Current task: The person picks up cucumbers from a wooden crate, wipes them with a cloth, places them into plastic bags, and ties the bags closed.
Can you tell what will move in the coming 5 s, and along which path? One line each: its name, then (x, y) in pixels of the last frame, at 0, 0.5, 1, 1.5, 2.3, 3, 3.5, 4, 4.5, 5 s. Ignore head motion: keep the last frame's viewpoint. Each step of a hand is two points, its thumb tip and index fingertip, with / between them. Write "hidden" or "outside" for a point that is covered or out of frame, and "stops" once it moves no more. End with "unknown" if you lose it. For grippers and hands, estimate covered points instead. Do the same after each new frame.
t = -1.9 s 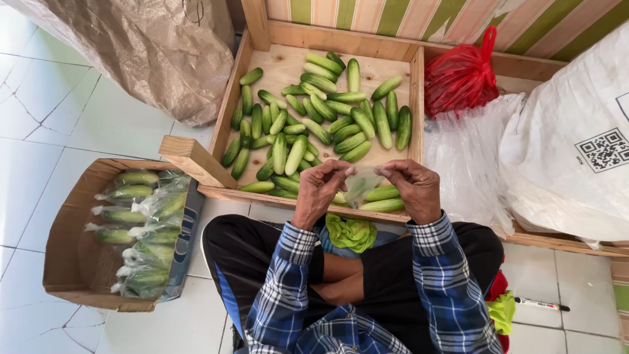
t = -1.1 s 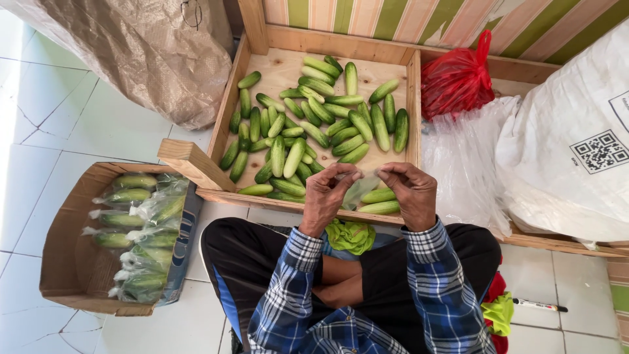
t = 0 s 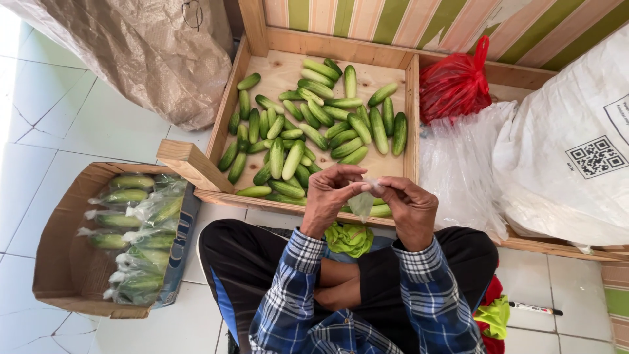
cucumber in a clear plastic bag: (361, 204) (354, 229) (355, 228) (359, 227) (358, 174) (339, 201) (334, 206) (337, 196) (345, 205) (342, 208)
left hand: (374, 187)/(367, 169) (378, 194)/(380, 187) (376, 185)/(378, 187) (381, 184)/(379, 187) (342, 177)/(356, 184) (344, 212)/(348, 214) (342, 213)/(333, 219) (334, 210)/(330, 213) (339, 199)/(340, 194) (337, 199)/(337, 196)
right hand: (372, 187)/(377, 182) (372, 195)/(375, 186) (383, 181)/(379, 175) (379, 188)/(382, 180) (365, 159)/(369, 153) (349, 232)/(350, 230) (348, 232)/(347, 229) (348, 221)/(345, 218) (346, 199)/(343, 198) (345, 197)/(341, 195)

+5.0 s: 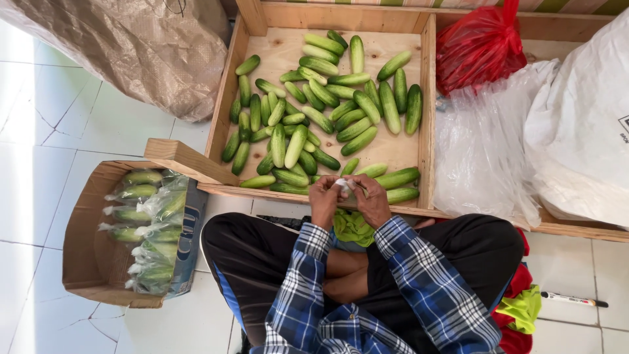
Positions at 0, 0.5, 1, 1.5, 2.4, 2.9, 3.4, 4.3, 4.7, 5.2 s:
left hand: (342, 184)/(342, 181) (350, 186)/(351, 183) (350, 189)/(350, 186) (346, 191)/(342, 192) (345, 185)/(349, 181) (342, 186)/(344, 179) (350, 185)/(346, 181) (352, 182)/(347, 181) (354, 177)/(348, 177) (345, 181)/(345, 179)
right hand: (348, 183)/(344, 180) (355, 181)/(354, 174) (353, 185)/(353, 180) (352, 187)/(349, 182) (352, 187)/(351, 184) (346, 192)/(347, 188) (356, 184)/(355, 184) stops

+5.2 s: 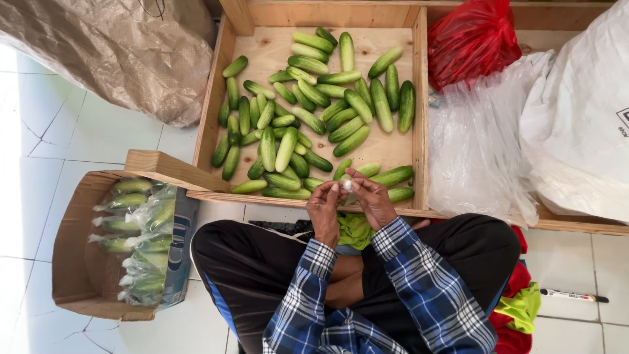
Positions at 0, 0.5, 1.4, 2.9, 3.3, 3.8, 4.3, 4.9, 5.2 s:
cucumber in a clear plastic bag: (348, 194) (350, 193) (347, 191) (311, 191) (218, 210) (165, 199) (174, 184) (170, 186) (169, 187)
left hand: (338, 185)/(338, 182) (343, 180)/(344, 180) (346, 181)/(342, 176) (264, 185)/(266, 186) (156, 212)/(162, 211) (112, 203)/(118, 204) (129, 195)/(134, 196) (134, 195)/(135, 190) (134, 197)/(135, 190)
right hand: (351, 184)/(346, 184) (350, 184)/(348, 182) (347, 185)/(344, 178) (332, 186)/(324, 173) (229, 216)/(234, 189) (150, 242)/(144, 216) (155, 226)/(159, 206) (154, 226)/(159, 208) (159, 226)/(163, 208)

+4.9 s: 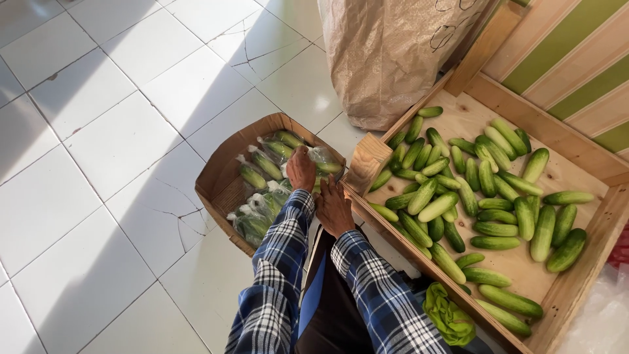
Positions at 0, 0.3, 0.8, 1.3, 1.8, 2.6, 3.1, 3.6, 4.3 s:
lime green cloth: (448, 314) (448, 314) (448, 314) (448, 314) (448, 314) (448, 314) (448, 314) (454, 312) (500, 317)
small green cucumber: (470, 260) (470, 260) (470, 260) (470, 260) (470, 260) (479, 264) (482, 266) (481, 259) (485, 272)
left hand: (305, 155)/(307, 152) (305, 157)/(309, 152) (331, 176)/(335, 171) (426, 217)/(434, 212) (469, 263)/(474, 255) (480, 272)/(483, 259) (479, 272)/(484, 261) (491, 258)/(491, 236) (496, 262)/(499, 253)
right hand: (316, 193)/(322, 180) (318, 195)/(324, 182) (334, 207)/(340, 189) (392, 241)/(402, 226) (495, 267)/(500, 262) (477, 264)/(489, 257) (488, 268)/(501, 259) (424, 311)/(446, 293) (505, 335)/(533, 329)

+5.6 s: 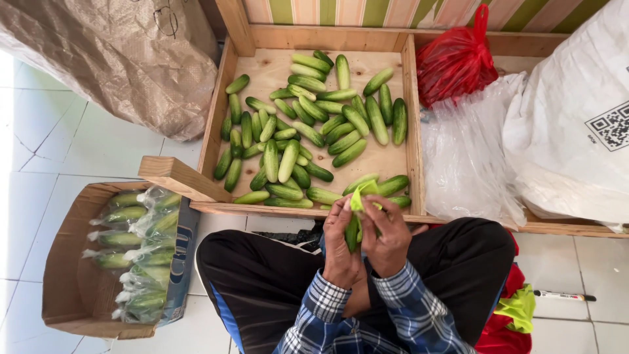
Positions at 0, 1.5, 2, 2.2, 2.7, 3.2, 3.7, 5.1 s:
lime green cloth: (364, 200) (359, 194) (372, 189) (367, 198) (364, 217) (350, 234) stops
small green cucumber: (351, 224) (354, 218) (361, 214) (357, 212) (345, 192) (347, 184) (377, 184) (408, 183)
left hand: (348, 202)/(353, 193) (342, 201)/(353, 193) (355, 197)/(361, 189) (345, 194)/(356, 192) (331, 182)/(347, 180) (330, 172)/(346, 175) (367, 171)/(374, 174) (388, 148)/(411, 156)
right hand: (359, 209)/(361, 198) (355, 205)/(354, 196) (366, 191)/(371, 185) (361, 205)/(365, 198) (355, 216)/(355, 208) (335, 225)/(333, 218) (404, 193)/(406, 191) (428, 160)/(435, 155)

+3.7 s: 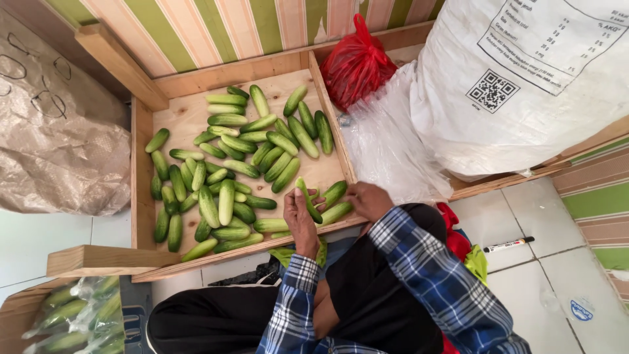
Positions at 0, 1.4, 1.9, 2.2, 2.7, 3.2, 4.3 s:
small green cucumber: (309, 201) (340, 189) (289, 216) (301, 212) (304, 202) (297, 217) (293, 197)
small clear plastic bag: hidden (342, 162) (281, 184) (283, 181) (287, 180) (257, 207) (265, 219)
left hand: (296, 191)/(305, 191) (309, 163)/(337, 162) (269, 203)/(276, 200) (269, 201)/(289, 192) (267, 201)/(284, 192) (251, 212)/(250, 218) (270, 223)/(251, 201)
right hand: (345, 197)/(347, 194) (354, 162)/(359, 155) (318, 183)/(322, 173) (297, 221)/(293, 204) (303, 208)/(300, 193) (290, 229)/(295, 224) (282, 207)/(287, 206)

